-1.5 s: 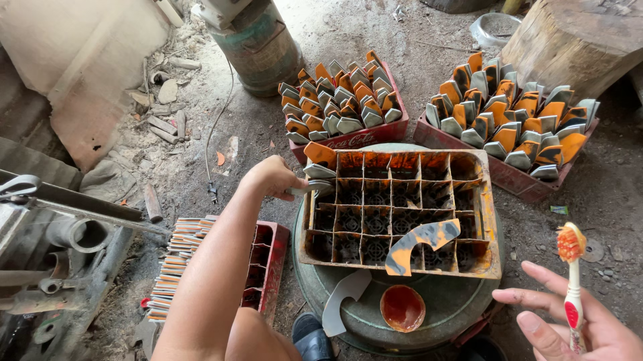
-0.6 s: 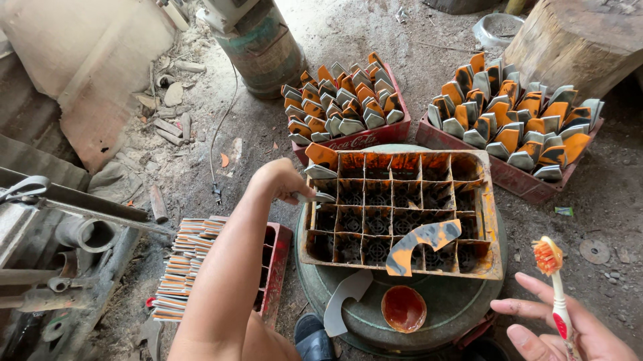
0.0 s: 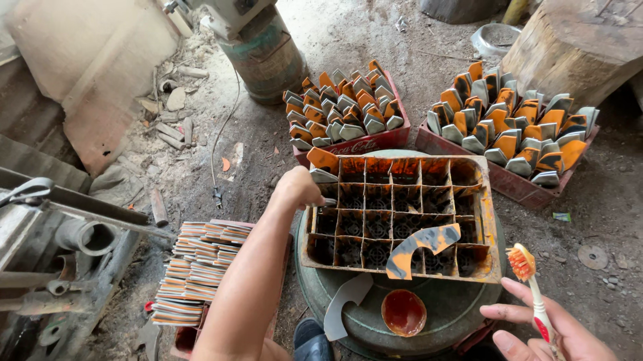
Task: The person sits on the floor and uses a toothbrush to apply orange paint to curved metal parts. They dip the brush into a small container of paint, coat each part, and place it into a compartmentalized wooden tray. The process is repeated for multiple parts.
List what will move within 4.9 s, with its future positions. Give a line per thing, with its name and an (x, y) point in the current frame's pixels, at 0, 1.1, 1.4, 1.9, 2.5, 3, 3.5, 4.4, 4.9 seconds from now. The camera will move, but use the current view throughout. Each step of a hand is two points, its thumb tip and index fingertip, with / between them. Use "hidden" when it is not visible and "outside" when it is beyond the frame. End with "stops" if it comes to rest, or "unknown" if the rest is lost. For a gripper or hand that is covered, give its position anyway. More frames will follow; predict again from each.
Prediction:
white and red toothbrush: (537, 301) (537, 312) (528, 300) (422, 317) (405, 332) (392, 352) (481, 337) (423, 293) (447, 280)
curved orange and black metal part: (418, 243) (418, 243) (418, 236) (336, 283) (304, 291) (315, 296) (338, 280) (363, 289) (359, 290)
left hand: (323, 204)/(307, 199) (346, 200)/(318, 187) (411, 256)/(384, 245) (313, 298)/(313, 308) (291, 311)/(291, 327) (302, 309)/(300, 318) (326, 313)/(335, 305) (351, 333)/(360, 323) (343, 336)/(352, 325)
right hand: (508, 335)/(513, 286) (506, 344)/(512, 294) (508, 334)/(519, 300) (430, 338)/(429, 318) (412, 347)/(408, 326) (404, 359)/(393, 348) outside/(480, 328) (426, 314)/(428, 288) (448, 304)/(450, 278)

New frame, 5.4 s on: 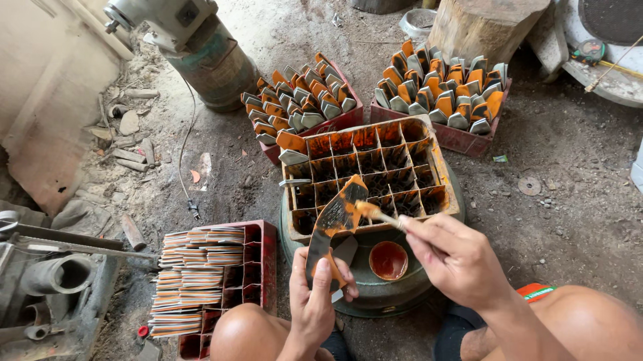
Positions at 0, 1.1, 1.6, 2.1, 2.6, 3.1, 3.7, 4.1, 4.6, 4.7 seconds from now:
white and red toothbrush: (397, 224) (360, 270) (376, 218) (357, 277) (371, 229) (393, 203) (422, 209) (393, 264) (405, 256) (413, 233)
curved orange and black metal part: (331, 223) (340, 237) (331, 234) (335, 238) (329, 233) (322, 228) (352, 230) (363, 246) (370, 245) (370, 244)
left hand: (322, 262)/(329, 258) (291, 284)/(334, 265) (291, 281)/(329, 263) (287, 286)/(330, 268) (288, 283)/(326, 265) (288, 270)/(317, 263) (348, 280)/(338, 249) (350, 286)/(340, 255) (352, 290)/(345, 258) (353, 290)/(346, 259)
right hand: (411, 244)/(400, 222) (381, 272)/(364, 255) (385, 246)/(379, 224) (376, 277)/(360, 258) (383, 246)/(376, 225) (399, 228)/(396, 206) (436, 223)/(427, 202) (412, 276)/(391, 255) (422, 262)/(406, 242) (428, 247)/(416, 227)

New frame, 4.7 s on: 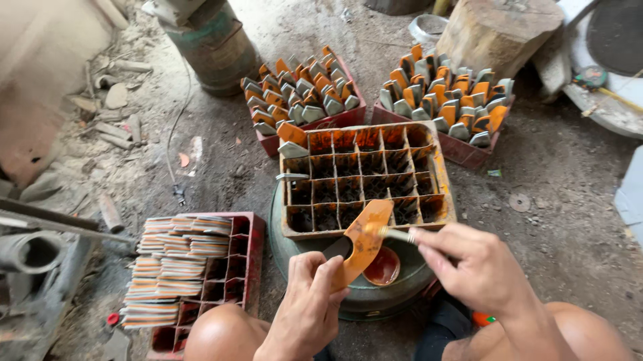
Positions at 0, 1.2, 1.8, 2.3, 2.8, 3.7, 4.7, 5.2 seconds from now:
white and red toothbrush: (408, 238) (403, 214) (397, 237) (367, 279) (382, 248) (393, 258) (386, 268) (369, 297)
curved orange and black metal part: (363, 246) (357, 240) (355, 241) (348, 242) (347, 243) (359, 257) (297, 246) (304, 244)
left hand: (341, 291)/(338, 259) (340, 285)/(332, 253) (339, 287)/(316, 240) (349, 290)/(306, 238) (352, 290)/(311, 240) (367, 327)/(316, 232) (311, 270)/(305, 243) (319, 267)/(315, 242)
right hand: (422, 252)/(411, 231) (414, 227)/(409, 207) (412, 256)/(399, 233) (393, 285)/(373, 263) (392, 273)/(381, 253) (369, 290)/(378, 271) (398, 282)/(394, 271) (380, 297)/(371, 294)

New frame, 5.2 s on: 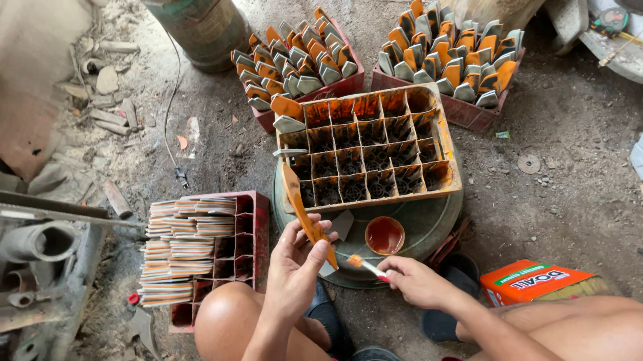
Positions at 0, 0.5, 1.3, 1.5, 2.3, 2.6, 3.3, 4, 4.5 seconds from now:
white and red toothbrush: (375, 270) (386, 237) (388, 216) (386, 195) (391, 205) (396, 192) (407, 210) (407, 231) (400, 238)
curved orange and black metal part: (307, 221) (352, 252) (343, 254) (343, 251) (328, 249) (328, 252) (344, 229) (359, 240) (356, 241)
left hand: (324, 243)/(319, 218) (340, 276)/(366, 251) (333, 291)/(359, 264) (332, 291)/(355, 263) (326, 284)/(345, 252) (326, 289)/(344, 255) (331, 262)/(332, 229) (333, 265)/(341, 238) (330, 265)/(340, 238)
right hand: (386, 270)/(377, 266) (403, 249)/(388, 229) (406, 238)/(389, 213) (404, 223)/(394, 196) (398, 234)/(391, 206) (408, 223)/(401, 195) (430, 227)/(416, 206) (423, 236)/(409, 218) (419, 250)/(402, 231)

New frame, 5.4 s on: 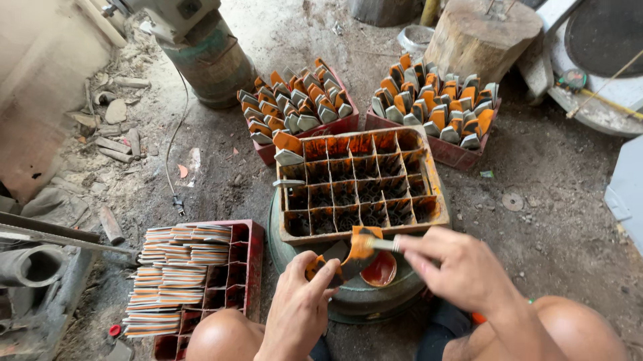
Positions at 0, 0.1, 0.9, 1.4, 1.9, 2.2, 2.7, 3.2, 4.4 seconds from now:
white and red toothbrush: (392, 246) (405, 215) (399, 223) (436, 206) (459, 227) (443, 215) (502, 222) (506, 230) (442, 253)
curved orange and black metal part: (347, 261) (347, 261) (343, 254) (357, 270) (391, 284) (326, 260) (269, 154) (286, 163) (287, 168)
curved gray metal part: (336, 252) (336, 252) (336, 252) (336, 252) (336, 252) (336, 252) (336, 252) (336, 252) (343, 232)
left hand: (320, 291)/(333, 261) (322, 292)/(330, 261) (326, 288)/(325, 257) (341, 309)/(344, 274) (357, 321)/(346, 260) (286, 279)/(279, 238) (265, 146)/(246, 149) (286, 159)/(260, 160) (333, 282)/(313, 270)
right hand: (410, 254)/(399, 236) (420, 240)/(411, 221) (413, 243)/(406, 225) (415, 234)/(420, 194) (434, 254)/(404, 230) (439, 236)/(416, 212) (486, 231)/(457, 220) (481, 244)/(461, 233) (435, 274)/(447, 241)

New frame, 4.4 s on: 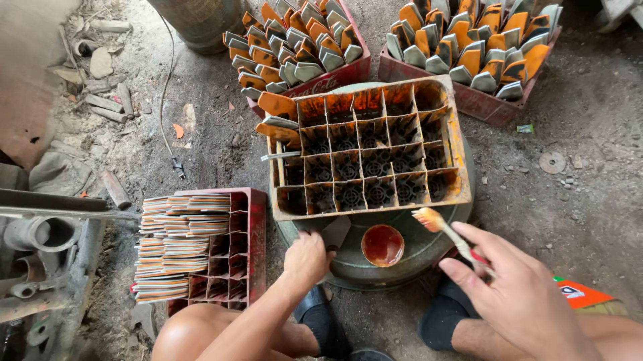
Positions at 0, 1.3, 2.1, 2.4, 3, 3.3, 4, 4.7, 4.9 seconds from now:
white and red toothbrush: (457, 242) (399, 242) (513, 206) (491, 233) (416, 251) (431, 242) (398, 257) (390, 255) (382, 273)
curved gray metal part: (333, 236) (351, 280) (336, 275) (336, 271) (388, 304) (391, 297) (272, 236) (290, 240) (292, 233)
curved orange and black metal part: hidden (354, 285) (453, 232) (433, 220) (423, 220) stops
left hand: (335, 256)/(313, 242) (336, 298)/(355, 295) (336, 295)/(329, 295) (342, 290)/(331, 287) (390, 332)/(384, 319) (388, 331)/(381, 307) (268, 271)/(273, 278) (287, 266)/(288, 279) (288, 261)/(290, 272)
right hand: (446, 267)/(463, 226) (386, 269)/(375, 269) (494, 230)/(489, 228) (472, 229)/(468, 230) (386, 287)/(390, 238) (394, 273)/(396, 234) (409, 271)/(403, 255) (401, 267)/(395, 256) (392, 280)/(386, 268)

